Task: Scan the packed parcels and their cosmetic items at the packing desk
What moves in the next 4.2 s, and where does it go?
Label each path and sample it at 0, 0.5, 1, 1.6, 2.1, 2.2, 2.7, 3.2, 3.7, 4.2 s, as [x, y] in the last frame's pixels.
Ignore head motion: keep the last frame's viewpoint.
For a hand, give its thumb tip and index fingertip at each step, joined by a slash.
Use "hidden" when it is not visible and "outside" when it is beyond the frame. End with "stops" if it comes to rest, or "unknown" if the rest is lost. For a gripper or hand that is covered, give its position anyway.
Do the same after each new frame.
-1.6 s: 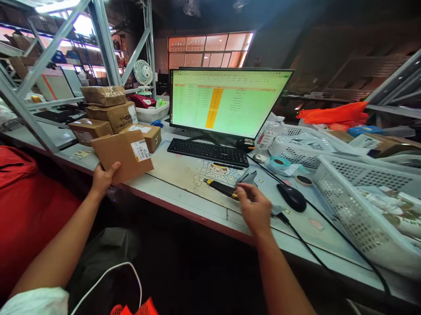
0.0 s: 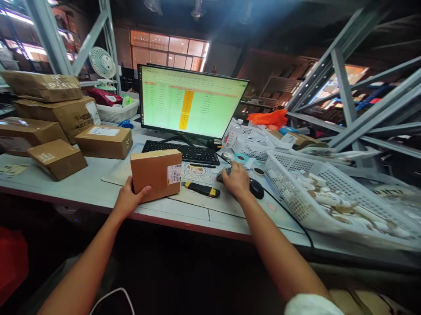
flat cardboard parcel with white label: [157, 175] [158, 174] [158, 175] [149, 166] [165, 180] [165, 181] [159, 182] [160, 182] stops
black and yellow utility knife: [201, 189] [201, 189] [201, 189] [198, 176] [201, 173] [200, 175] [187, 189] [189, 199] [189, 196] [191, 200]
left hand: [150, 186]/[141, 178] [151, 185]/[142, 178] [147, 183]/[141, 176] [143, 183]/[132, 173] [146, 194]/[142, 172] [146, 194]/[143, 173] [141, 193]/[141, 174] [138, 193]/[144, 174] [151, 186]/[148, 176] [153, 189]/[148, 178]
right hand: [223, 170]/[228, 164] [202, 165]/[201, 152] [193, 166]/[193, 163] [193, 179]/[194, 181] [199, 169]/[196, 174] [198, 171]/[196, 174] [187, 187]/[189, 186] [187, 179]/[181, 179] stops

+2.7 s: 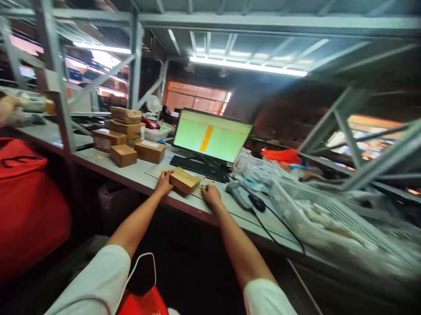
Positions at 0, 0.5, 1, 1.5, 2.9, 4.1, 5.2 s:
black and yellow utility knife: [205, 187] [209, 195] [210, 194] [211, 196] [215, 199] [214, 196] [196, 177]
left hand: [172, 184]/[174, 172] [170, 184]/[176, 172] [179, 181]/[177, 175] [180, 184]/[178, 176] [198, 190]/[188, 188] [179, 181]/[177, 175] [188, 190]/[185, 185]
right hand: [204, 188]/[205, 189] [205, 182]/[200, 182] [207, 185]/[202, 181] [205, 183]/[201, 182] [209, 186]/[207, 184] [204, 196]/[203, 191] [202, 187]/[203, 189]

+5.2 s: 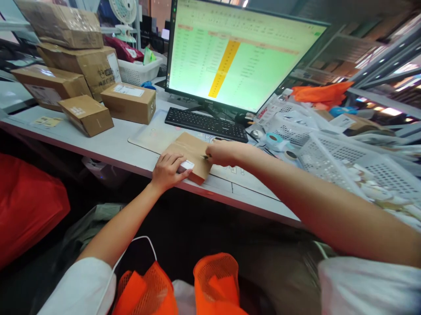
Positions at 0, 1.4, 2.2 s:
black and yellow utility knife: [208, 157] hidden [280, 176]
left hand: [192, 168]/[187, 159] [204, 171]/[194, 161] [190, 178]/[183, 179]
right hand: [213, 161]/[213, 162] [217, 122]/[215, 125] [212, 127]/[213, 133]

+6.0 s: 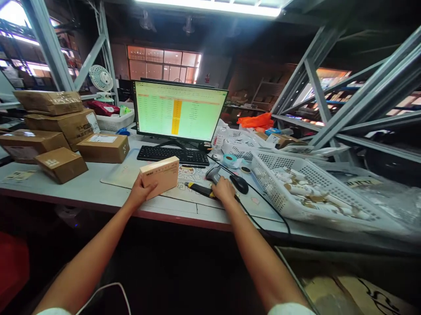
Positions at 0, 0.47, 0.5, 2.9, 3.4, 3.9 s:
small taped cardboard parcel: [62, 164] [62, 164] [62, 164] [62, 164] [68, 162] [75, 152]
grey barcode scanner: [214, 176] [179, 195] [178, 195] [223, 184] stops
right hand: [214, 184]/[221, 180] [195, 209]/[187, 202] [193, 210]/[185, 203] [159, 177]/[158, 175] stops

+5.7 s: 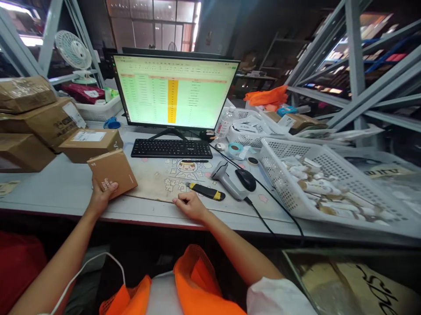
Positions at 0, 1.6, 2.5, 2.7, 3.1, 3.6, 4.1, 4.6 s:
small taped cardboard parcel: [112, 174] [149, 174] [162, 194] [162, 193] [145, 180] stops
grey barcode scanner: [228, 179] [228, 179] [214, 162] [215, 164] [216, 166] [213, 167] [206, 169] [206, 169]
black and yellow utility knife: [207, 191] [207, 191] [207, 191] [207, 191] [207, 191] [207, 191] [207, 191] [198, 182]
left hand: [117, 182]/[104, 172] [145, 185]/[125, 157] [140, 206]/[144, 195] [139, 206]/[144, 194] [137, 197]/[125, 175] [135, 194]/[125, 174] [135, 194]/[125, 173] [137, 198]/[127, 174]
right hand: [173, 197]/[188, 203] [217, 231]/[201, 207] [216, 172]/[217, 173] unknown

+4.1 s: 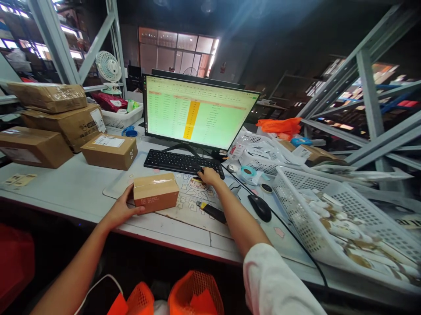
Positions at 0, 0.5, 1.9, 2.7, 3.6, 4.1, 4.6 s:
small taped cardboard parcel: [155, 192] [157, 194] [160, 198] [182, 202] [164, 198] [151, 192] [152, 193]
black and yellow utility knife: [212, 212] [209, 203] [206, 209] [200, 196] [206, 198] [173, 190] [200, 202]
left hand: [145, 207]/[137, 182] [147, 211]/[139, 184] [158, 211]/[157, 181] [187, 212]/[187, 188] [170, 213]/[168, 182] [150, 209]/[143, 176] [141, 206]/[132, 177]
right hand: [198, 172]/[201, 171] [208, 205]/[203, 198] [198, 206]/[195, 196] [203, 204]/[200, 188] [204, 205]/[193, 193] [178, 193]/[162, 185] [195, 206]/[192, 197]

